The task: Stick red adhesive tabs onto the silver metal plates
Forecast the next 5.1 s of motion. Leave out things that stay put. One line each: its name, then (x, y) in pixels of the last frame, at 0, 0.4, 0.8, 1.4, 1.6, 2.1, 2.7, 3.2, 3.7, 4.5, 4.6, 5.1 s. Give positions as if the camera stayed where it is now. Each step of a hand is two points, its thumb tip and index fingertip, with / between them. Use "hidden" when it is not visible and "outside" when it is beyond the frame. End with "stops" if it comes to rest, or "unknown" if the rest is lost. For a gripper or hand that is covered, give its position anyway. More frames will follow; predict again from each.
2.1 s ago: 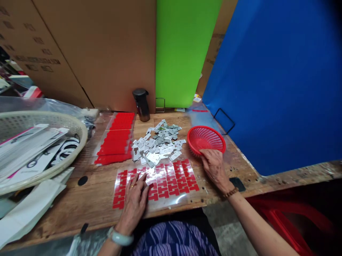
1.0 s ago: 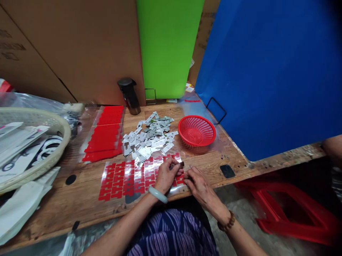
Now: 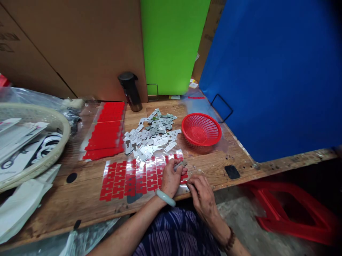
silver metal plate: (180, 165) (180, 165) (180, 164) (169, 179) (166, 186) (168, 187) (168, 186) (168, 184) (168, 182) stops
red adhesive tab: (184, 183) (184, 183) (184, 191) (180, 179) (173, 183) (173, 186) (173, 185) (172, 183) stops
left hand: (184, 165)/(182, 164) (184, 166)/(181, 164) (185, 165)/(181, 162) (172, 187)/(173, 174) (170, 193)/(170, 179) (173, 196)/(173, 181) (174, 194)/(173, 180) (173, 193)/(174, 178) (176, 185)/(174, 178) (175, 184)/(171, 176) stops
right hand: (192, 184)/(187, 186) (190, 184)/(187, 185) (193, 193)/(189, 195) (186, 178)/(187, 178) (179, 182)/(181, 182) (180, 186)/(180, 187) (179, 184)/(179, 185) (179, 183)/(179, 184) (179, 183)/(178, 184) (179, 182)/(177, 182) stops

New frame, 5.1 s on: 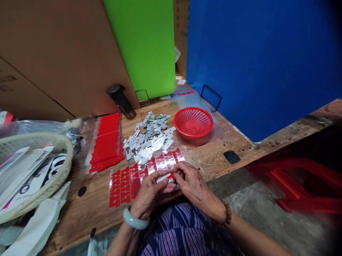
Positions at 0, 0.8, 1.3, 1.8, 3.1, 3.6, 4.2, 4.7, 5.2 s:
silver metal plate: (165, 178) (163, 178) (162, 180) (164, 180) (189, 127) stops
silver metal plate: hidden hidden hidden hidden (154, 155) (142, 155) (157, 174) (163, 178) (161, 171)
left hand: (173, 179)/(171, 173) (171, 180)/(169, 173) (170, 181)/(167, 176) (170, 182)/(168, 176) (166, 192)/(171, 178) (167, 191)/(171, 173) (154, 172)/(153, 172) (160, 175)/(159, 175) (163, 171)/(160, 169)
right hand: (178, 174)/(174, 176) (175, 175)/(172, 176) (181, 165)/(178, 171) (172, 170)/(175, 180) (158, 154)/(157, 155) (151, 157)/(149, 157) (166, 173)/(160, 173) (170, 180)/(163, 176) (195, 161)/(192, 162)

